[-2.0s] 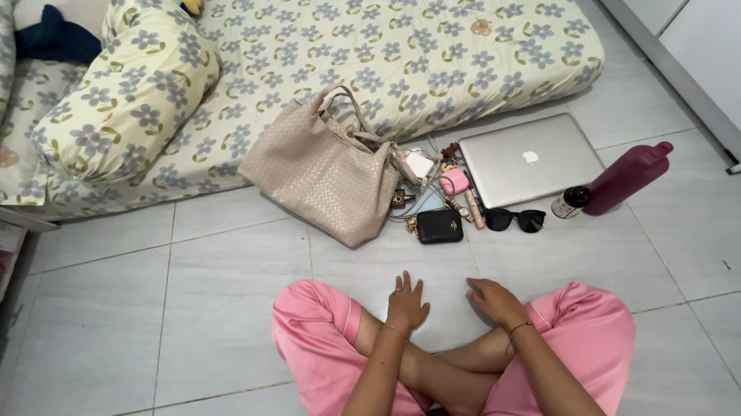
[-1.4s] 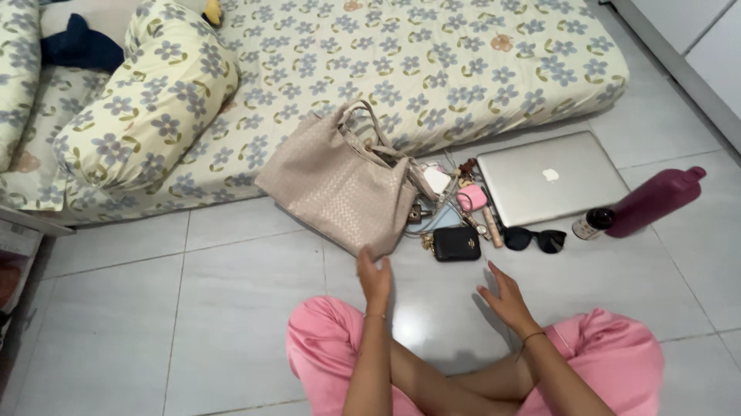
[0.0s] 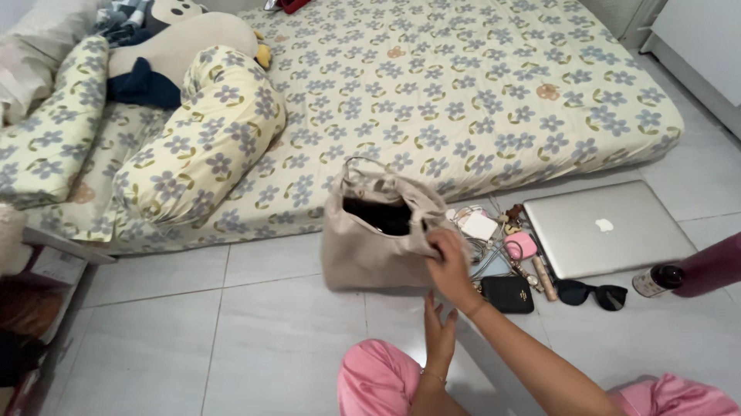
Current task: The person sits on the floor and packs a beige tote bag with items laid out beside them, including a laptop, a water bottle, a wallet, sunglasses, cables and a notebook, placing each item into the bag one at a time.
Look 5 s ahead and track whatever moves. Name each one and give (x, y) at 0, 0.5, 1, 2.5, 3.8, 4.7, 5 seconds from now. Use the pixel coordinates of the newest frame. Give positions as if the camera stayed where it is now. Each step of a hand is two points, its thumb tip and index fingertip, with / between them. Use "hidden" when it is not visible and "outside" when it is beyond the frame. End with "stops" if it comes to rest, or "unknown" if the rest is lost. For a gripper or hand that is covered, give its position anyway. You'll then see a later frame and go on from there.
beige tote bag: (384, 237) (515, 330) (520, 367) (535, 370) (534, 376) (589, 336) (589, 336)
silver laptop: (604, 228) (604, 228) (604, 228) (604, 228) (604, 228) (623, 206) (619, 208)
left hand: (452, 307)/(432, 290) (419, 312)/(398, 290) (516, 299)/(504, 284) (469, 370)/(484, 314) (462, 414)/(483, 410) (559, 241)/(520, 230) (554, 229)/(516, 239)
right hand: (429, 258)/(432, 242) (605, 379)/(614, 352) outside outside/(588, 390) outside/(604, 408) (596, 252)/(600, 268) (604, 255)/(596, 261)

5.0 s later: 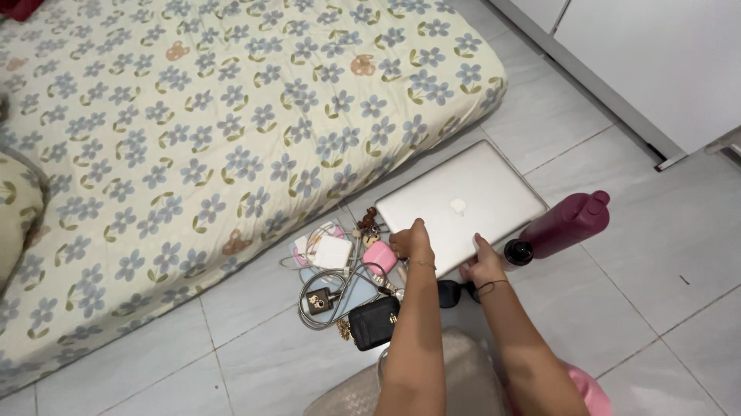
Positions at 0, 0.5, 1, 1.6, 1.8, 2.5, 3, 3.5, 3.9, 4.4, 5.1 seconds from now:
beige tote bag: (454, 376) (454, 376) (454, 376) (454, 376) (454, 376) outside (403, 386) (392, 414) (403, 408) (411, 408) (417, 379)
silver laptop: (459, 208) (459, 204) (461, 203) (468, 190) (460, 194) (511, 348) outside outside outside outside outside
left hand: (421, 219)/(391, 237) (421, 222)/(398, 236) (425, 226)/(404, 243) (433, 200)/(418, 202) (432, 207)/(409, 200) outside outside/(407, 411) (355, 365)/(326, 363) (379, 357)/(331, 342) (402, 385)/(356, 378) outside
right hand: (475, 228)/(471, 234) (470, 230)/(472, 236) (456, 237)/(465, 245) (471, 215)/(471, 216) (491, 211)/(474, 208) outside/(544, 373) outside outside outside outside outside

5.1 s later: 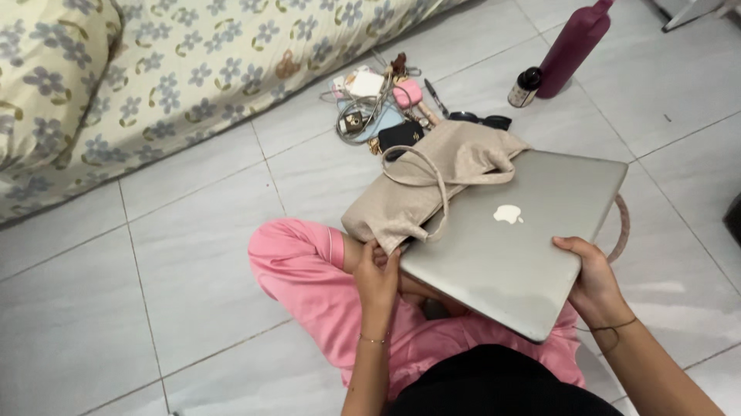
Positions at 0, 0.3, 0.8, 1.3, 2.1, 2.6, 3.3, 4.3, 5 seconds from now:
beige tote bag: (431, 179) (433, 188) (430, 190) (414, 186) (405, 188) (405, 187) (424, 192) (426, 210) (417, 216)
silver laptop: (509, 229) (508, 229) (499, 220) (476, 194) (435, 181) (421, 190) (431, 177) (454, 197) (419, 211)
left hand: (396, 248)/(383, 239) (397, 263)/(387, 251) (433, 269)/(414, 264) (426, 242)/(413, 228) (379, 247)/(378, 246) (340, 235)/(343, 247) (316, 195)/(323, 210) (451, 191)/(449, 175) (489, 180)/(504, 167)
right hand: (559, 237)/(542, 234) (557, 238)/(541, 230) (511, 233)/(509, 218) (465, 212)/(464, 201) (465, 172)/(460, 175) (492, 131)/(481, 127) (540, 137)/(529, 133) (527, 188)/(527, 176) (525, 179)/(523, 186)

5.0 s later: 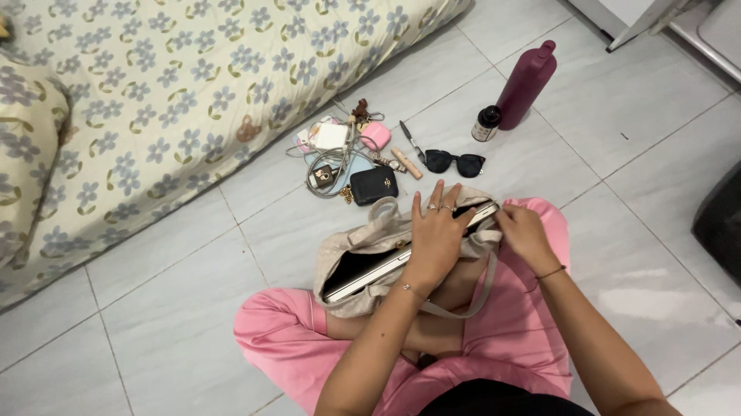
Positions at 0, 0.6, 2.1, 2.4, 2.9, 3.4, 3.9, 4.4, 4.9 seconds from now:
beige tote bag: (399, 252) (408, 248) (404, 242) (410, 247) (413, 260) (412, 263) (414, 264) (408, 279) (419, 274)
silver laptop: (399, 258) (409, 250) (396, 255) (397, 262) (408, 271) (404, 280) (419, 277) (398, 265) (422, 279)
left hand: (462, 225)/(475, 210) (407, 260)/(408, 236) (387, 226)/(385, 225) (396, 256)/(396, 248) (388, 248)/(392, 239) (381, 245)/(388, 233) (394, 261)/(398, 244) (346, 276)/(331, 269) (350, 281)/(332, 275)
right hand: (499, 211)/(498, 217) (500, 215)/(501, 220) (427, 252)/(418, 245) (425, 256)/(419, 249) (432, 279)/(428, 267) (433, 291)/(430, 282) (405, 250)/(413, 249) (469, 290)/(438, 282) (505, 88)/(553, 65)

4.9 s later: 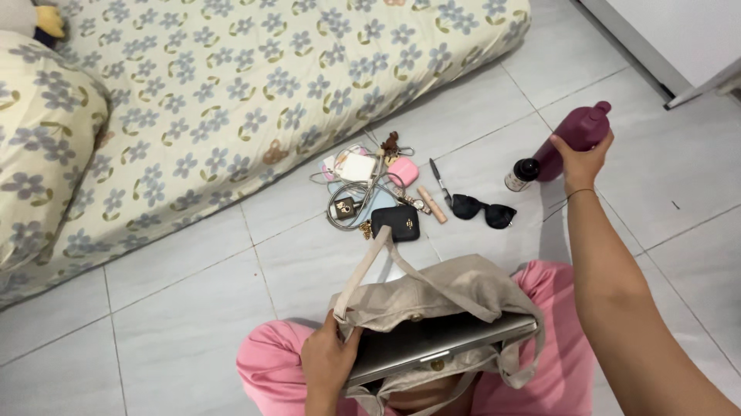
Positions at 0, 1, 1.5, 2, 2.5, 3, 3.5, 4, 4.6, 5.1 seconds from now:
silver laptop: (434, 347) (434, 347) (434, 347) (434, 347) (434, 347) (434, 347) (434, 347) (434, 347) (426, 397) (407, 386)
purple water bottle: (572, 139) (409, 384) (392, 378) (372, 361) (361, 367) (356, 368) (355, 357) (340, 384) (340, 384) (349, 342)
left hand: (361, 324)/(343, 314) (363, 297)/(351, 281) (364, 295)/(349, 279) (360, 300)/(350, 279) (360, 300)/(352, 280) (356, 304)/(358, 284) (348, 310)/(353, 285) (372, 322)/(382, 291) (395, 301)/(397, 311) (382, 291)/(387, 266)
right hand: (549, 134)/(605, 115) (434, 389)/(442, 332) (418, 359)/(406, 319) (388, 364)/(377, 305) (370, 375)/(384, 305) (365, 374)/(371, 311) (366, 356)/(381, 303) (408, 368)/(394, 332) (448, 359)/(443, 353) (442, 333)/(438, 328)

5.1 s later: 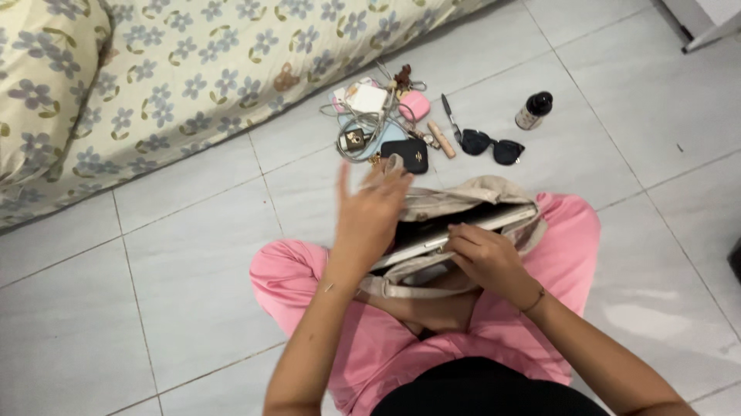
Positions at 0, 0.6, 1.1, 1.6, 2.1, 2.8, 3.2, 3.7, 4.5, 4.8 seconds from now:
beige tote bag: (440, 233) (434, 227) (429, 214) (431, 215) (432, 214) (434, 219) (429, 221) (437, 235) stops
silver laptop: (438, 240) (374, 211) (374, 211) (374, 211) (374, 211) (374, 211) (374, 211) (374, 211) (443, 252) (434, 232)
purple water bottle: (371, 237) (376, 212) (371, 190) (365, 203) (358, 209) (373, 214) (378, 226) hidden hidden hidden
left hand: (398, 206)/(404, 182) (356, 221)/(341, 190) (351, 204)/(346, 187) (352, 204)/(347, 186) (352, 204)/(351, 186) (356, 205)/(351, 185) (359, 223)/(355, 202) (427, 222)/(445, 191) (411, 223)/(414, 222) (406, 228)/(409, 229)
right hand: (451, 254)/(448, 248) (412, 237)/(395, 190) (397, 219)/(397, 179) (397, 223)/(408, 203) (374, 221)/(392, 211) (402, 208)/(394, 202) (391, 233)/(397, 228) (459, 274)/(459, 264) (453, 249)/(452, 243) (449, 245)/(443, 229)

